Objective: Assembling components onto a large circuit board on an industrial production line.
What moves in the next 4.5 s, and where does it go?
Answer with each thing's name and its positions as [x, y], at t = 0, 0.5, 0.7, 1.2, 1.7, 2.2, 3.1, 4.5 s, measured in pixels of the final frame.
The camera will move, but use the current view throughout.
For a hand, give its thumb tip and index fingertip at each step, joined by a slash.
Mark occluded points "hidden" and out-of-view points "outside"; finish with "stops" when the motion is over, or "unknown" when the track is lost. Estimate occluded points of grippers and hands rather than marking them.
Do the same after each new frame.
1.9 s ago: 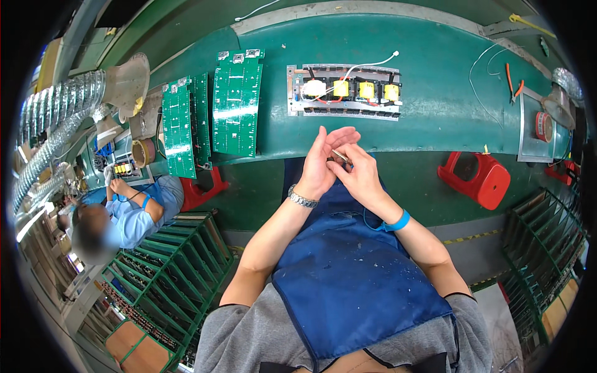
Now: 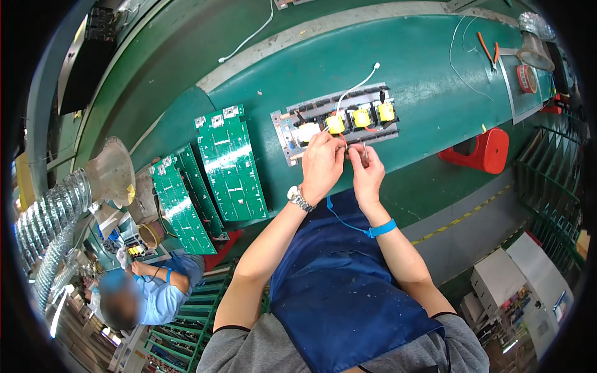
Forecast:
left hand: [339, 148]/[340, 146] [339, 149]/[340, 146] [335, 150]/[337, 144] [320, 158]/[321, 149] [321, 153]/[320, 142] [321, 146]/[321, 142] [323, 143]/[323, 138] [322, 257]/[334, 249]
right hand: [351, 149]/[353, 148] [349, 147]/[349, 149] [342, 146]/[344, 152] [337, 142]/[346, 141] [351, 146]/[351, 138] [338, 143]/[338, 137] [337, 143]/[337, 136] [352, 128]/[337, 104]

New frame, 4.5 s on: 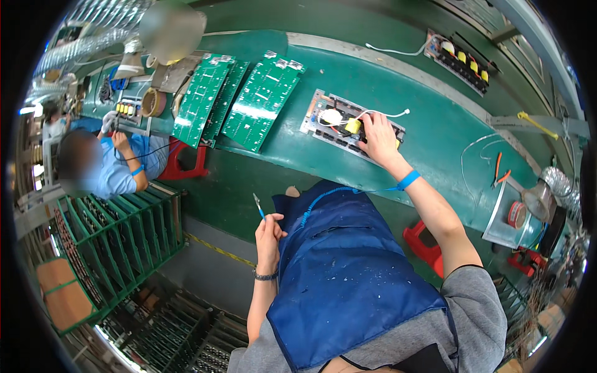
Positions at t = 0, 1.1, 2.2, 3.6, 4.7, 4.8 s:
circuit board with yellow transformers and white lead: [353, 128] [180, 215] [119, 181] [106, 107] stops
left hand: [270, 214]/[283, 216] [177, 251]/[186, 247] [126, 232]/[131, 226] [136, 183]/[142, 181] [143, 201]/[150, 199] [143, 206]/[151, 205]
right hand: [361, 142]/[364, 117] [189, 228]/[175, 210] [118, 194]/[108, 176] [103, 108]/[105, 99] [77, 100]/[83, 100] [73, 109]/[79, 109]

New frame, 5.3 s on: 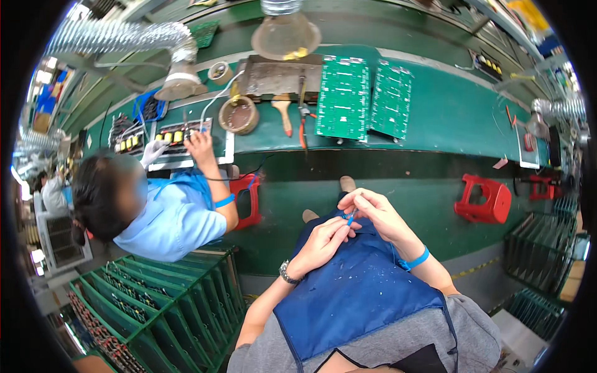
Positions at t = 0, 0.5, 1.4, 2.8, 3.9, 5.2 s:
circuit board with yellow transformers and green underside: [392, 100] [392, 100] [392, 100] [387, 99] [454, 136] [447, 122]
circuit board with yellow transformers and black cable: [488, 65] [488, 65] [483, 68] [430, 79] stops
left hand: [346, 227]/[357, 225] [432, 173]/[431, 169] [446, 147]/[441, 145] [406, 115]/[376, 86] [455, 138]/[452, 137] [432, 129]/[436, 111]
right hand: [355, 197]/[344, 203] [479, 85]/[476, 89] [477, 65]/[480, 66] [483, 174]/[483, 173] [456, 136]/[450, 132] [512, 205]/[516, 205]

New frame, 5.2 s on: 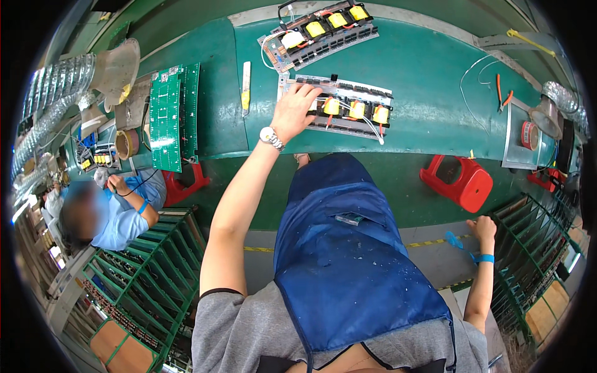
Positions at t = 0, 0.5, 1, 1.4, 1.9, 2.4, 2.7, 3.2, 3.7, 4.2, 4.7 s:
circuit board with yellow transformers and green underside: [336, 106] [331, 117] [328, 118] stops
left hand: [313, 116]/[319, 89] [315, 129]/[317, 106] [320, 125]/[320, 111] [315, 125]/[319, 111] [294, 154]/[299, 150] [232, 107]/[229, 109] [316, 132]/[316, 111] [316, 128]/[320, 111] [301, 129]/[303, 108] [291, 124]/[298, 112] [300, 107]/[297, 108]
right hand: [467, 221]/[476, 223] [393, 149]/[392, 143] [350, 125]/[352, 116] [337, 145]/[342, 144] [321, 171]/[320, 178] [388, 127]/[390, 120] [374, 123]/[372, 108] [370, 111]/[372, 106] [372, 93]/[376, 95] [362, 109]/[363, 101] [351, 119]/[353, 110]

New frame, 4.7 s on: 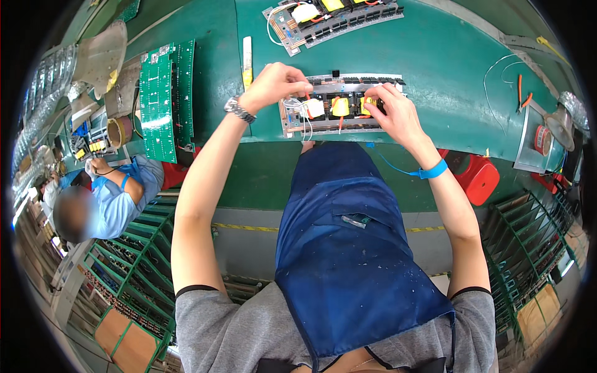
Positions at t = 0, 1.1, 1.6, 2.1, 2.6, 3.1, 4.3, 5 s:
bunch of black sleeves: hidden hidden hidden hidden hidden [93, 113] [100, 185] [258, 119]
left hand: [310, 89]/[307, 90] [345, 95]/[338, 91] [334, 98]/[324, 86] [71, 152]/[73, 147] [68, 130]/[68, 130] [92, 105]/[87, 105] [93, 174]/[96, 166] [261, 99]/[272, 97]
right hand: [368, 106]/[371, 97] [360, 91]/[363, 88] [382, 90]/[386, 91] [282, 167]/[283, 173] [233, 178]/[238, 182] [217, 192]/[223, 196] [208, 190]/[212, 186] [261, 108]/[271, 101]

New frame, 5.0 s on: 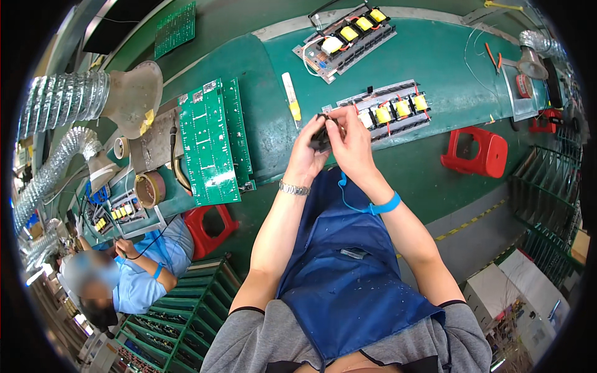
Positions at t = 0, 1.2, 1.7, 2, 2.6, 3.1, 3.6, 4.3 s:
bunch of black sleeves: [321, 138] [300, 115] [330, 117] [344, 115] [337, 120] [344, 123] [335, 125] [324, 134]
left hand: [321, 119]/[329, 116] [293, 104]/[302, 103] [325, 100]/[334, 103] [341, 99]/[350, 104] [333, 104]/[342, 108] [341, 107]/[349, 113] [333, 111]/[342, 114] [320, 119]/[330, 121]
right hand: [327, 123]/[334, 116] [414, 77]/[415, 77] [383, 98]/[385, 89] [371, 94]/[370, 92] [393, 92]/[394, 90] [364, 107]/[364, 104] [352, 102]/[349, 98] [346, 98]/[344, 90]

